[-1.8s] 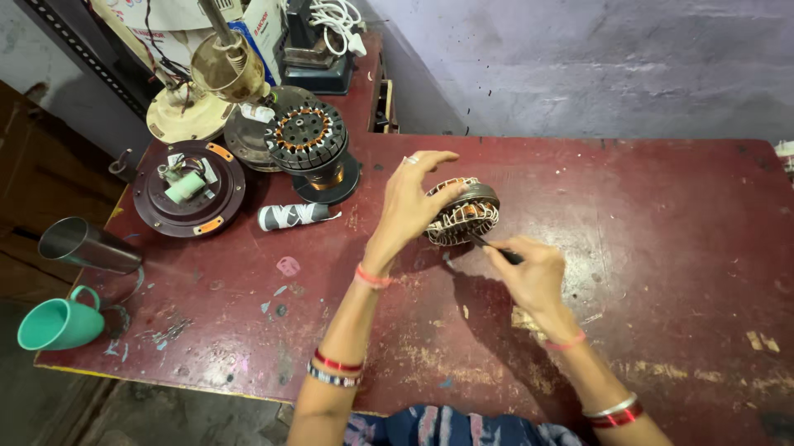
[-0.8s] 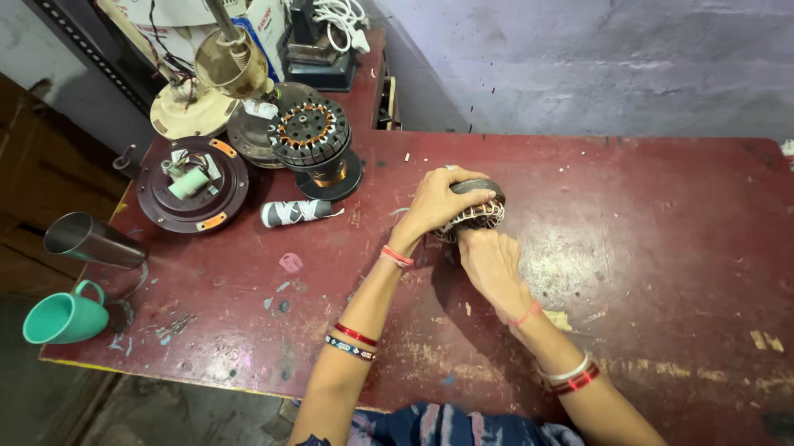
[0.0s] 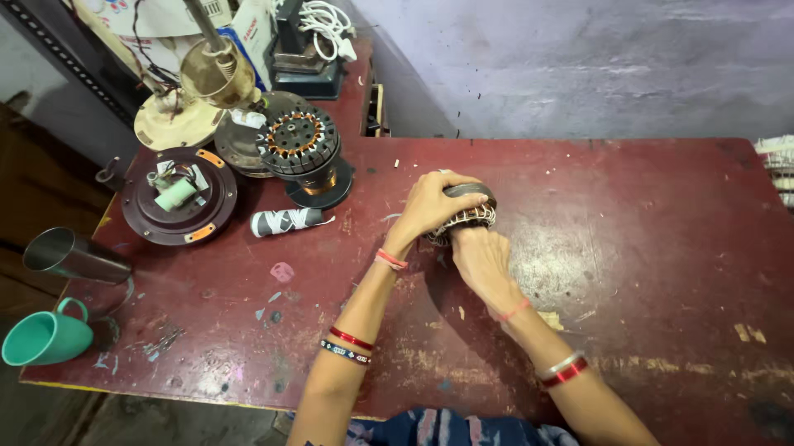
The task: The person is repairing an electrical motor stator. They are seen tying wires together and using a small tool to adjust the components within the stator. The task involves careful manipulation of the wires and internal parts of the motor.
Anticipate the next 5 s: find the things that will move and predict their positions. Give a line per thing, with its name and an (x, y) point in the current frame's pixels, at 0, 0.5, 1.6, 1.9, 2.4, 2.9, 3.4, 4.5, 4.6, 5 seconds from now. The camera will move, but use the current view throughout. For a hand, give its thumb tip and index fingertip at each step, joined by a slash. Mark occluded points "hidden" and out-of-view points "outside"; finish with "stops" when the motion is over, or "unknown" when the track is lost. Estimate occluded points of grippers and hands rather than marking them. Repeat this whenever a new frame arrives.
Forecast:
left hand: (483, 200)/(479, 185) (482, 201)/(479, 185) (440, 176)/(445, 165) (424, 183)/(437, 201) (451, 174)/(456, 192) (452, 177)/(457, 194) (454, 176)/(455, 194) (451, 177)/(456, 193) (453, 176)/(456, 192) (462, 177)/(459, 193)
right hand: (462, 235)/(461, 243) (460, 240)/(458, 248) (459, 236)/(459, 240) (459, 240)/(458, 234) (464, 244)/(457, 235) (462, 243)/(458, 241) (458, 242)/(463, 251) (455, 240)/(457, 246) (458, 245)/(453, 245) (466, 250)/(464, 249)

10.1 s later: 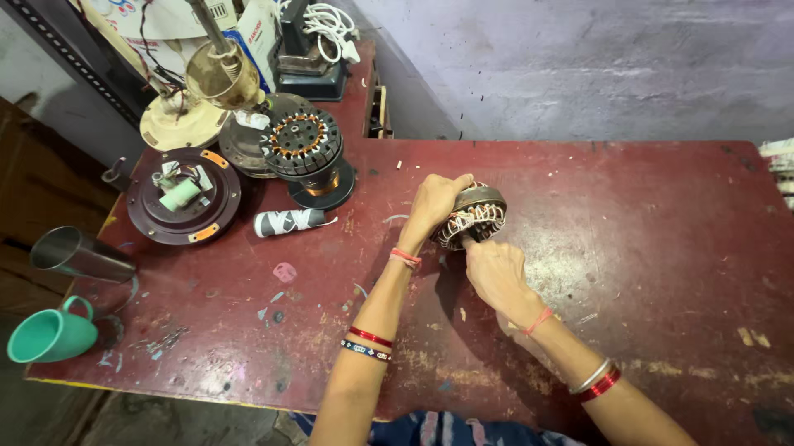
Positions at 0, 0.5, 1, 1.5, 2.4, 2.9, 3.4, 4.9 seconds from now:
left hand: (469, 177)/(463, 193) (470, 178)/(464, 196) (439, 186)/(449, 205) (449, 181)/(454, 199) (453, 180)/(457, 198) (456, 182)/(458, 199) (454, 181)/(457, 196) (461, 182)/(458, 202)
right hand: (476, 252)/(472, 248) (473, 252)/(476, 253) (469, 241)/(474, 251) (463, 251)/(463, 252) (463, 252)/(461, 251) (465, 247)/(465, 252) (460, 246)/(465, 251) (470, 255)/(469, 248)

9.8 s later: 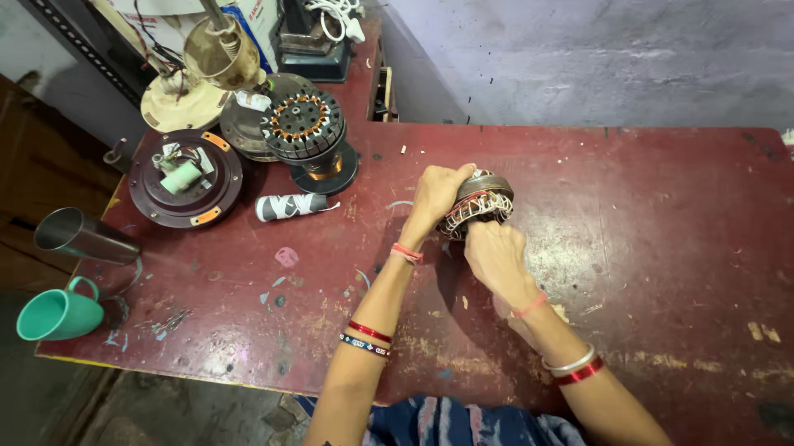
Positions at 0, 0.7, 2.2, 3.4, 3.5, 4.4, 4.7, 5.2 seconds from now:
left hand: (472, 166)/(462, 190) (476, 167)/(463, 193) (446, 168)/(448, 190) (457, 167)/(466, 183) (458, 167)/(467, 183) stops

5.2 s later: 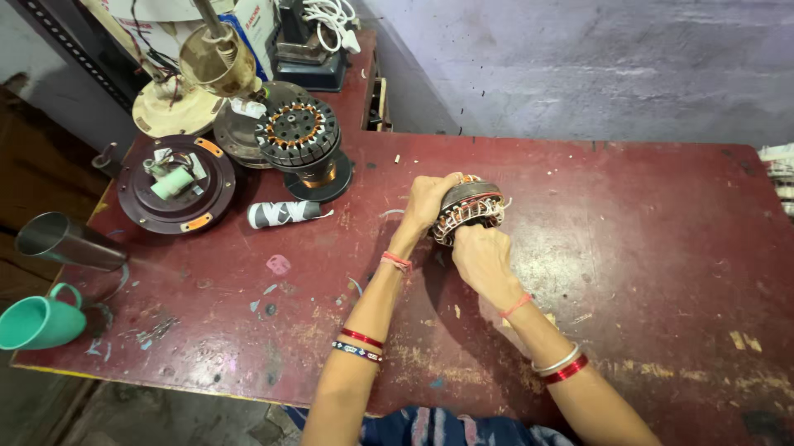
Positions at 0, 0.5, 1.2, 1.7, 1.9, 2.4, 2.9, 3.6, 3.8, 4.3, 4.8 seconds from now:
ring-shaped motor stator with white-laced copper windings: (468, 208) (470, 208) (473, 209) (469, 207) (469, 207) (467, 209) (465, 205) (473, 207) (474, 208) (472, 209) (446, 201)
dark folded sandpaper strip: hidden hidden hidden hidden hidden (492, 257) (522, 240) stops
left hand: (458, 174)/(462, 191) (459, 175)/(460, 193) (463, 176)/(460, 195) (460, 173)/(460, 193) (458, 172)/(461, 191) (454, 169)/(460, 187) (454, 164)/(463, 175) (465, 167)/(468, 181) (465, 167)/(469, 183) (465, 169)/(471, 180) (422, 164)/(435, 169)
right hand: (462, 241)/(467, 247) (464, 243)/(470, 251) (467, 243)/(470, 247) (463, 241)/(468, 244) (466, 241)/(468, 242) (498, 270)/(499, 261) (488, 258)/(487, 228) (468, 252)/(473, 237) (468, 255)/(474, 229) (483, 237)/(486, 235) (482, 210)/(491, 188)

